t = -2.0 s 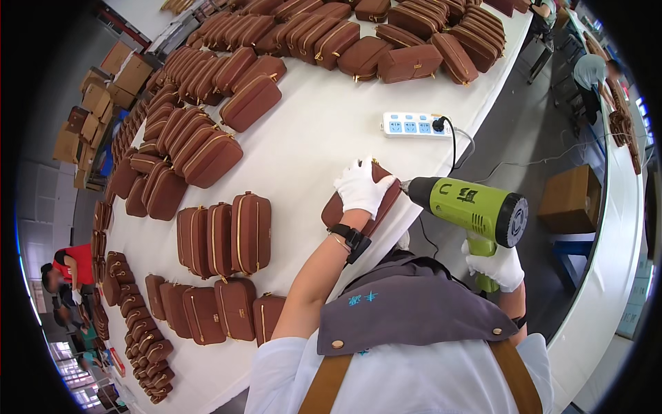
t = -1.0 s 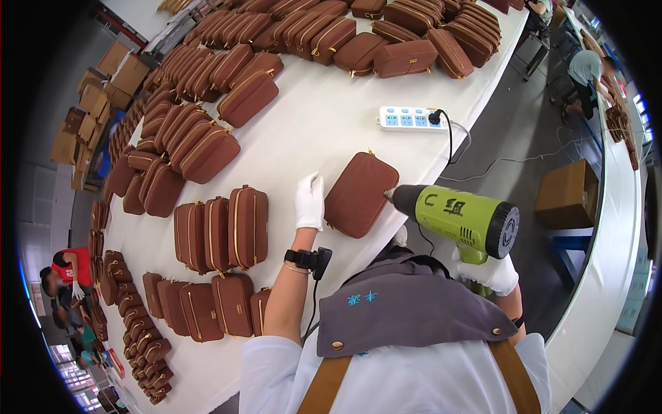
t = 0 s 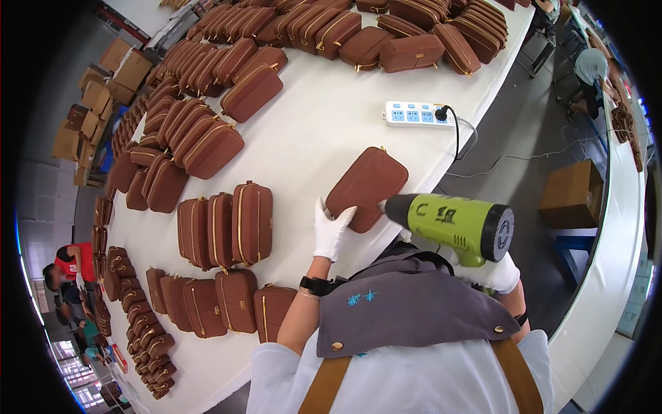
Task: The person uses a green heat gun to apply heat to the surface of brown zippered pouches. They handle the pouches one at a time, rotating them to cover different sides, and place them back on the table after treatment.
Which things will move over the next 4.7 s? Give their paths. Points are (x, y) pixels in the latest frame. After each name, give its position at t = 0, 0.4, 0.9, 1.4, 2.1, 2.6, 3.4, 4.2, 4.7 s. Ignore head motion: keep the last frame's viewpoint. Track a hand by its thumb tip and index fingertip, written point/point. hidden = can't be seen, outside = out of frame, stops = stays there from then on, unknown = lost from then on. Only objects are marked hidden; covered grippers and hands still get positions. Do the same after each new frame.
green heat gun: (451, 223) (486, 200) (464, 214) (463, 204) (469, 188) (482, 188) (458, 195) (418, 186) (423, 180)
brown zippered pouch: (367, 189) (387, 172) (373, 144) (340, 189) (356, 223) (357, 242) (309, 201) (322, 218) (323, 213)
left hand: (352, 208)/(322, 197) (372, 179)/(360, 183) (343, 153)/(365, 164) (321, 207)/(342, 219) (368, 243)/(355, 197) (383, 224)/(377, 193) (291, 214)/(292, 182) (287, 258)/(294, 237) (351, 232)/(351, 214)
right hand: (457, 270)/(456, 246) (482, 256)/(484, 226) (466, 268)/(468, 249) (468, 259)/(466, 237) (474, 245)/(472, 212) (485, 243)/(485, 209) (473, 250)/(467, 218) (446, 233)/(433, 209) (448, 227)/(436, 204)

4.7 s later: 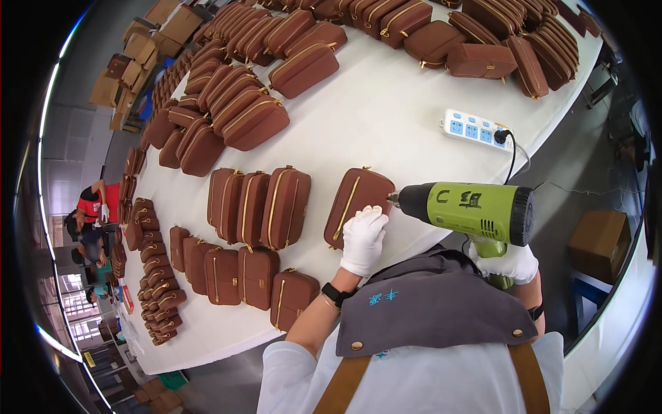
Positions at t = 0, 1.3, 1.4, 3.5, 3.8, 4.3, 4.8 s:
green heat gun: (467, 209) (455, 204) (451, 205) (477, 207) (477, 209) (471, 221) (459, 228)
left hand: (382, 236)/(386, 219) (366, 227)/(353, 207) (369, 225)/(354, 202) (394, 211)/(395, 196) (393, 207)/(396, 197) (352, 227)/(339, 207) (358, 239)/(333, 205)
right hand: (477, 264)/(472, 237) (468, 259)/(464, 231) (465, 260)/(460, 232) (476, 266)/(479, 235) (476, 267)/(480, 235) (472, 280)/(473, 249) (462, 284)/(462, 258)

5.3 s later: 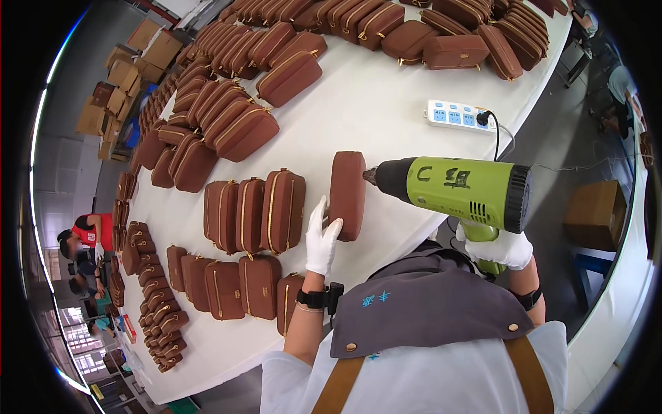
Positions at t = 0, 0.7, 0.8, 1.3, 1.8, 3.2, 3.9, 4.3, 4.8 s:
green heat gun: (455, 188) (494, 190) (493, 196) (494, 206) (491, 210) (483, 237) (479, 241) (484, 239) (493, 224)
brown zippered pouch: (346, 196) (384, 205) (386, 205) (379, 205) stops
left hand: (339, 220)/(327, 200) (391, 231)/(392, 212) (396, 211)/(393, 191) (404, 172)/(394, 167) (366, 153)/(367, 158) (403, 213)/(394, 175) (388, 195)/(390, 179) (399, 208)/(393, 179) (408, 193)/(405, 172)
right hand: (468, 249)/(463, 221) (498, 248)/(499, 212) (497, 252)/(499, 217) (495, 263)/(497, 230) (491, 264)/(492, 238) (490, 288)/(491, 268) (482, 292)/(481, 266) (485, 290)/(483, 264) (491, 276)/(492, 245)

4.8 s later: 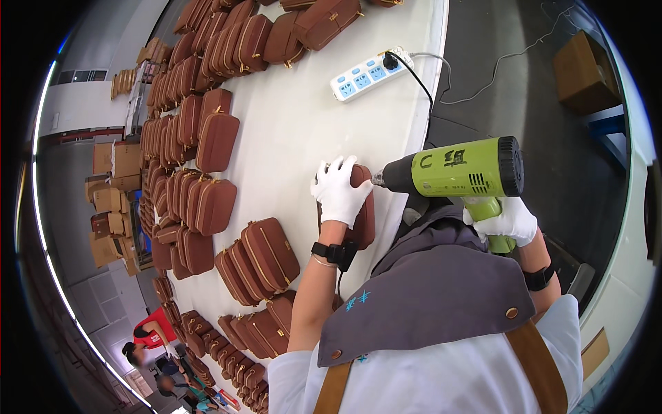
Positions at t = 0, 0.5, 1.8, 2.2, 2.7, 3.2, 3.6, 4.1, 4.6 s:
green heat gun: (453, 170) (452, 168) (439, 225) (442, 216) (444, 213) (449, 210) (441, 213) (442, 215) (438, 157)
left hand: (364, 179)/(350, 162) (308, 192)/(303, 188) (340, 238)/(325, 226) (375, 234)/(335, 219) (374, 221)/(336, 219) (368, 231)/(341, 218) (349, 237)/(331, 223) (363, 226)/(338, 214) (359, 185)/(337, 173)
right hand: (476, 229)/(465, 193) (476, 226)/(463, 191) (474, 268)/(458, 237) (477, 262)/(464, 238) (479, 262)/(467, 238) (481, 262)/(469, 236) (477, 265)/(465, 239) (476, 257)/(463, 229) (467, 214)/(452, 177)

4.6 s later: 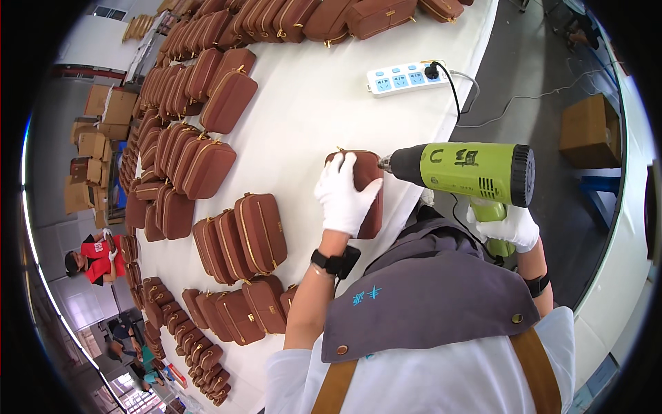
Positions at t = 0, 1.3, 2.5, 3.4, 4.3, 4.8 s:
green heat gun: (463, 171) (437, 154) (442, 167) (428, 162) (379, 168) (364, 137)
brown zippered pouch: (354, 194) (324, 193) (321, 202) (312, 214) (296, 222) (283, 236)
left hand: (372, 179)/(354, 162) (303, 174)/(291, 157) (296, 200)/(301, 191) (305, 225)/(311, 211) (303, 244)/(319, 226) (320, 242)/(320, 228)
right hand: (480, 228)/(472, 192) (462, 217)/(447, 173) (466, 222)/(452, 192) (463, 221)/(448, 193) (430, 214)/(406, 191) (414, 177)/(388, 153)

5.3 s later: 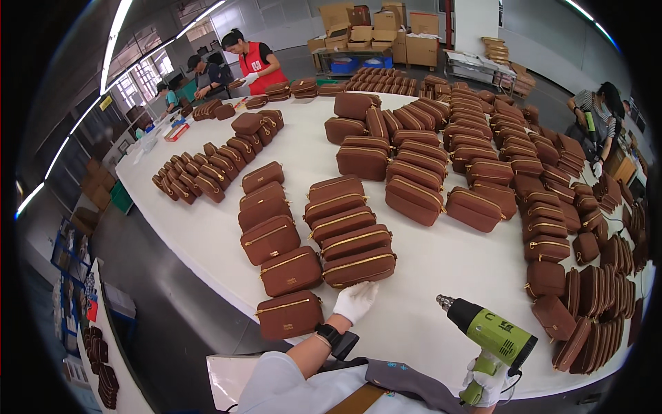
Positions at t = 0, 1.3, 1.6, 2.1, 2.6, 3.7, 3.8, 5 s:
green heat gun: (493, 332) (498, 346) (494, 330) (484, 335) (514, 317) (500, 329) (509, 330) (484, 328)
brown zippered pouch: (359, 267) (385, 309) stops
brown zippered pouch: (414, 202) (460, 272) (457, 272) (457, 273) (454, 274) (454, 281) (454, 280) (457, 268)
left hand: (360, 284)/(366, 281) (436, 287)/(438, 255) (434, 287)/(433, 253) (433, 290)/(434, 256) (430, 292)/(431, 260) (427, 292)/(433, 263) (427, 293)/(433, 262) (443, 274)/(432, 246)
right hand: (474, 373)/(489, 346) (466, 383)/(482, 361) (460, 369)/(472, 356) (457, 372)/(469, 356) (487, 354)/(500, 340) (476, 364)/(493, 348) (479, 364)/(495, 347) (458, 367)/(471, 351)

